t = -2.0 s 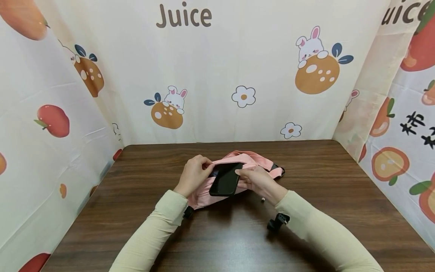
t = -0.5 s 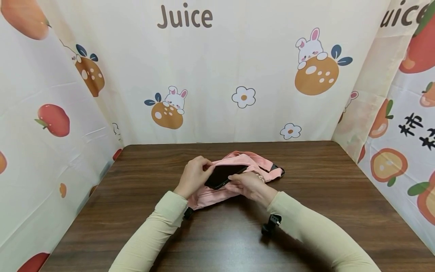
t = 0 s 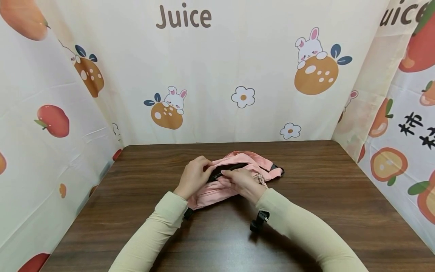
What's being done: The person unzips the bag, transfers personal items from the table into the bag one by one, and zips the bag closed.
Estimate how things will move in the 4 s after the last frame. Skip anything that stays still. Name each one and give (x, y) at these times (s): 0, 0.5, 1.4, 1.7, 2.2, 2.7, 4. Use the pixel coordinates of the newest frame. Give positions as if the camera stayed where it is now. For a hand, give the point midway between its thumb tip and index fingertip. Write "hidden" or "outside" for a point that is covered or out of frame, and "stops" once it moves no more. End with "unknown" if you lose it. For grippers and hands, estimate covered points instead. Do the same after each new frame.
left hand: (214, 169) (215, 171) (213, 175) (213, 175) (213, 175) (213, 175) (200, 174)
right hand: (221, 173) (218, 171) (228, 173) (231, 175) stops

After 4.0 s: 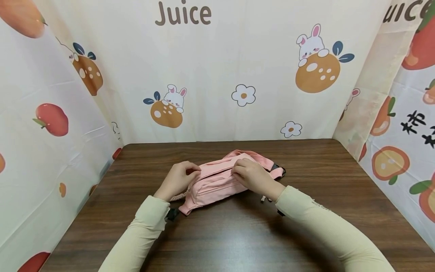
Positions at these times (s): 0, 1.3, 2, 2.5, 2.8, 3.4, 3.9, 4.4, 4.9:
left hand: (200, 173) (193, 178) (192, 177) (190, 177) (189, 177) (187, 180) (186, 175) (185, 174) (182, 176)
right hand: (233, 175) (194, 191) (183, 198) (183, 197) (184, 190) (190, 184) (185, 181) (184, 183) (188, 181)

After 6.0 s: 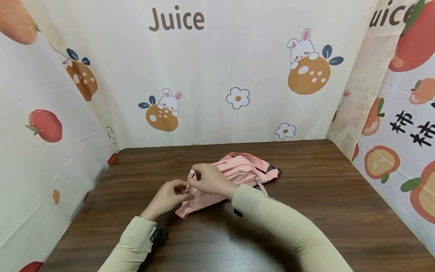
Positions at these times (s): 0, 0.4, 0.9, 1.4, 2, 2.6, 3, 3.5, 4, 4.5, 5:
left hand: (191, 194) (190, 192) (189, 193) (189, 194) (191, 191) (198, 184) (197, 183) stops
right hand: (191, 181) (191, 179) (196, 174) (207, 165) (217, 162) (216, 163) (224, 160) (234, 158) (247, 156) (260, 157) (272, 162)

